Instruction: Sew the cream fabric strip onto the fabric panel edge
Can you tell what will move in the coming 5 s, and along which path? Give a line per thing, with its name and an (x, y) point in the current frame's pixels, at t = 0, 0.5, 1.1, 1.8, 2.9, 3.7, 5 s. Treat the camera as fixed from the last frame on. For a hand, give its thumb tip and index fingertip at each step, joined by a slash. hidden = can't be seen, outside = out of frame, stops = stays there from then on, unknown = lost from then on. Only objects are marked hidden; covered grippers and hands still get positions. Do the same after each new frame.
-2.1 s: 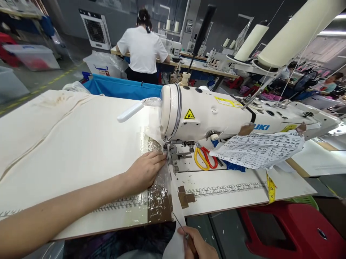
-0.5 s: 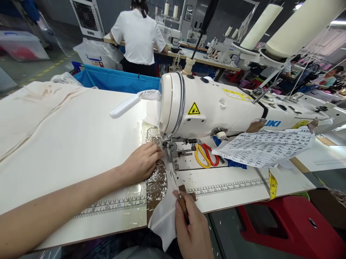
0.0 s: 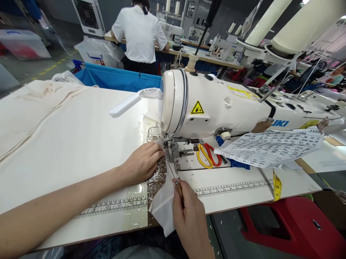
wooden-handled awl: (177, 186) (174, 179) (151, 200) (173, 167) (172, 165) (173, 170) (179, 196)
cream fabric panel: (165, 196) (162, 190) (148, 201) (159, 172) (158, 170) (159, 173) (167, 195)
left hand: (157, 159)/(166, 155) (158, 160)/(167, 152) (164, 151)/(162, 154) (163, 147)/(163, 151) (163, 148)/(162, 150) (160, 152)/(166, 155) (162, 172)/(170, 159)
right hand: (179, 190)/(172, 182) (177, 185)/(169, 177) (160, 205)/(148, 192) (177, 173)/(172, 164) (175, 173)/(172, 162) (177, 180)/(174, 170) (186, 202)/(176, 192)

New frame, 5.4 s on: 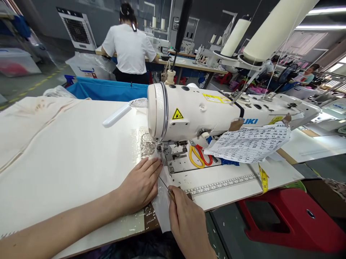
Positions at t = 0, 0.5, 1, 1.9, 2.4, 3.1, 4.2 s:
wooden-handled awl: (169, 191) (165, 182) (165, 182) (184, 187) (185, 188) (175, 181) (162, 167)
cream fabric panel: (162, 193) (157, 183) (154, 180) (151, 156) (148, 148) (147, 139) (147, 134)
left hand: (158, 180)/(165, 167) (155, 172)/(161, 161) (154, 166)/(159, 158) (158, 177)/(163, 165) (159, 179)/(163, 167) (159, 171)/(162, 160) (152, 163)/(158, 155)
right hand: (177, 196)/(168, 189) (172, 189)/(164, 182) (170, 187)/(162, 182) (180, 190)/(176, 184) (180, 190)/(177, 184) (176, 186)/(172, 175) (161, 178)/(157, 170)

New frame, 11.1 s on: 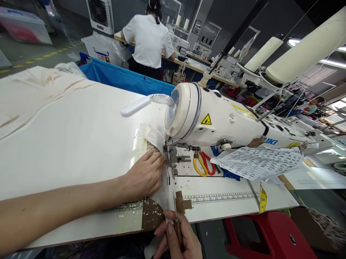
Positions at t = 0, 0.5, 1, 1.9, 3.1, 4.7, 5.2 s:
wooden-handled awl: hidden hidden (167, 215) (171, 171) (171, 170) hidden hidden
cream fabric panel: (163, 189) (168, 198) (158, 187) (163, 175) (163, 172) (167, 197) (171, 205)
left hand: (161, 175)/(166, 164) (159, 164)/(164, 161) (163, 154)/(162, 155) (164, 153)/(162, 154) (160, 152)/(163, 153) (154, 170)/(166, 163) (154, 162)/(167, 159)

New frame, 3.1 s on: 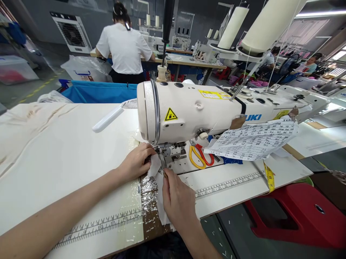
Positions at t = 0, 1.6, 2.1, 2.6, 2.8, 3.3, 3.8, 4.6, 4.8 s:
wooden-handled awl: (164, 172) hidden hidden hidden (182, 214) (175, 198) (171, 186) (132, 213) (155, 205)
cream fabric panel: (157, 176) (168, 200) (171, 207) (167, 220) (164, 216) (161, 209) (157, 202) (134, 212) (146, 202)
left hand: (151, 156)/(154, 157) (149, 176)/(161, 165) (147, 169)/(160, 161) (150, 164)/(159, 162) (149, 166)/(161, 164) (150, 165)/(160, 163) (151, 168)/(159, 165) (154, 160)/(154, 164) (154, 155)/(155, 158)

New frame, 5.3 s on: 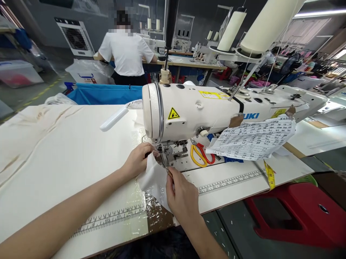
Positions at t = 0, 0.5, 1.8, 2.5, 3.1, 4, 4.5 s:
wooden-handled awl: (168, 172) (167, 171) (168, 175) (179, 215) (176, 202) (168, 189) (167, 181)
cream fabric panel: (154, 178) (153, 177) (155, 177) (163, 204) (164, 202) (160, 191) (154, 184)
left hand: (158, 152)/(157, 157) (157, 152)/(156, 156) (153, 157)/(160, 159) (156, 173)/(163, 162) (157, 174)/(163, 161) (157, 177)/(164, 164) (151, 164)/(159, 157)
right hand: (172, 177)/(167, 168) (171, 175)/(166, 167) (173, 182)/(169, 173) (184, 222)/(174, 208) (182, 206)/(173, 198) (175, 194)/(166, 186) (170, 186)/(162, 181)

